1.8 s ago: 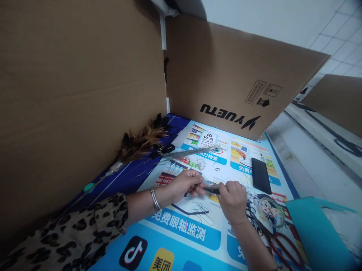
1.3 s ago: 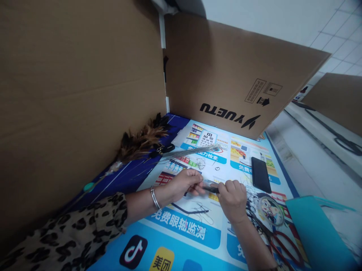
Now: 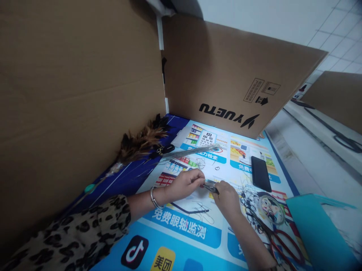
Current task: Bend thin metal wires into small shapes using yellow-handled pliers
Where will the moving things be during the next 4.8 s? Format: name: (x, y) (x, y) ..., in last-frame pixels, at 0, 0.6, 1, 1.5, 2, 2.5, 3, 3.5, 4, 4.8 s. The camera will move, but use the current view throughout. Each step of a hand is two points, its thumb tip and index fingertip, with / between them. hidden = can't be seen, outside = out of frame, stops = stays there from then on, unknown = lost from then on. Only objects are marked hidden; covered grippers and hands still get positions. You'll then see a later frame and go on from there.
thin metal wire: (204, 183) (200, 184) (200, 185) (200, 185) (201, 185) (201, 183) (204, 186) (204, 186) (200, 176) hidden
left hand: (203, 179)/(205, 183) (204, 176)/(202, 180) (206, 178)/(202, 183) (206, 179)/(202, 185) (206, 179)/(202, 184) (203, 177)/(202, 182) (201, 185)/(204, 184) (198, 185)/(201, 187) (197, 177)/(196, 181) unknown

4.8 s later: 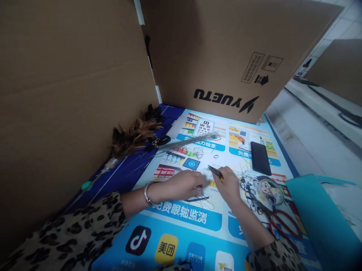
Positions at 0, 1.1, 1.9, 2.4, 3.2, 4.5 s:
yellow-handled pliers: (217, 172) (215, 173) (215, 173) (213, 174) (212, 176) (210, 178)
thin metal wire: hidden (205, 186) (204, 170) (201, 170) (201, 172) (199, 175)

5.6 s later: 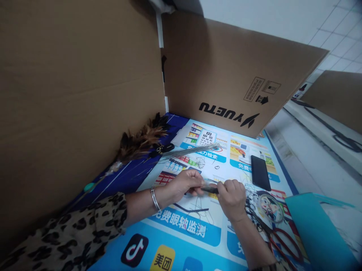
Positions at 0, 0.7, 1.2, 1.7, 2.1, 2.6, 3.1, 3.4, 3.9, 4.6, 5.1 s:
right hand: (215, 186)/(221, 189) (215, 186)/(221, 191) (216, 187)/(219, 191) (214, 191)/(215, 191) (214, 193)/(215, 194) (217, 186)/(220, 188) (214, 187)/(218, 188) (213, 187)/(217, 188) (212, 187)/(217, 188) (212, 188)/(216, 189) (212, 187)/(217, 191)

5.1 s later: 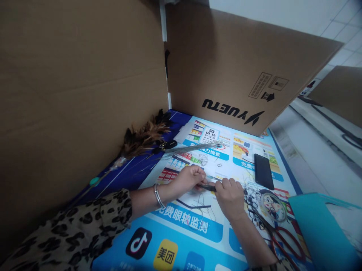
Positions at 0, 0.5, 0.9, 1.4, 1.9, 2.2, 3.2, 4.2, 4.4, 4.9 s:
yellow-handled pliers: (210, 187) (211, 187) (213, 187) (212, 185) (217, 182) (219, 181) (217, 182) (216, 182) (216, 182) (212, 184)
thin metal wire: hidden hidden hidden hidden hidden hidden (205, 194) (208, 180) (207, 180) (201, 179)
left hand: (207, 176)/(206, 178) (206, 180)/(211, 181) (204, 186)/(212, 182) (203, 178)/(209, 177) (202, 175)/(206, 177) (204, 181)/(207, 182) (202, 201)/(206, 194) (204, 183)/(206, 186) (203, 182)/(206, 183) (205, 176)/(206, 173)

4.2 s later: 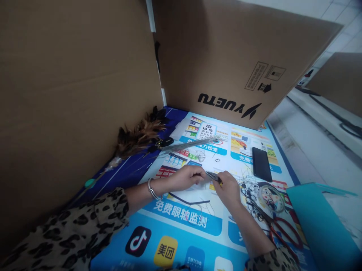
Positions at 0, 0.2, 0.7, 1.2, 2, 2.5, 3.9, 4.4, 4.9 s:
yellow-handled pliers: (214, 177) (215, 177) (211, 179) (212, 179) (213, 179) (214, 180) (214, 182) (214, 184) (211, 184)
thin metal wire: (206, 175) (205, 175) (199, 174) (196, 178) (193, 182) (195, 185) (201, 181) stops
left hand: (202, 179)/(204, 181) (200, 178)/(204, 178) (202, 172)/(203, 168) (203, 171)/(203, 167) (202, 174)/(203, 169) (205, 175)/(203, 174) (205, 172)/(202, 178) stops

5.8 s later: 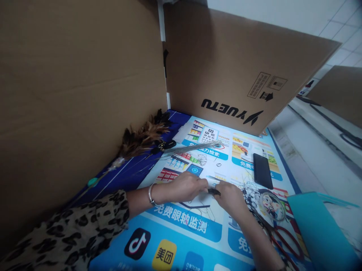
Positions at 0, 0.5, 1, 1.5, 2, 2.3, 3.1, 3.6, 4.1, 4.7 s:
yellow-handled pliers: (214, 191) (215, 183) (211, 188) (210, 189) (209, 190) (209, 190) (210, 188) (211, 189) (216, 182) (215, 182)
thin metal wire: (207, 188) (204, 180) (202, 184) (201, 185) (201, 186) (201, 186) (204, 184) (207, 187) (202, 172) (198, 174)
left hand: (204, 189)/(204, 189) (204, 175)/(203, 181) (206, 174)/(203, 181) (207, 176)/(205, 185) (207, 177)/(205, 187) (207, 176)/(204, 186) (203, 184)/(207, 183) (203, 189)/(206, 188) (201, 168)/(201, 174) (201, 176)/(202, 175)
right hand: (217, 192)/(219, 194) (218, 187)/(219, 186) (216, 185)/(218, 183) (214, 187)/(218, 184) (213, 187)/(217, 186) (214, 186)/(219, 189) (215, 191)/(216, 192) (215, 192)/(216, 192) (218, 185)/(221, 187) (218, 185)/(220, 187)

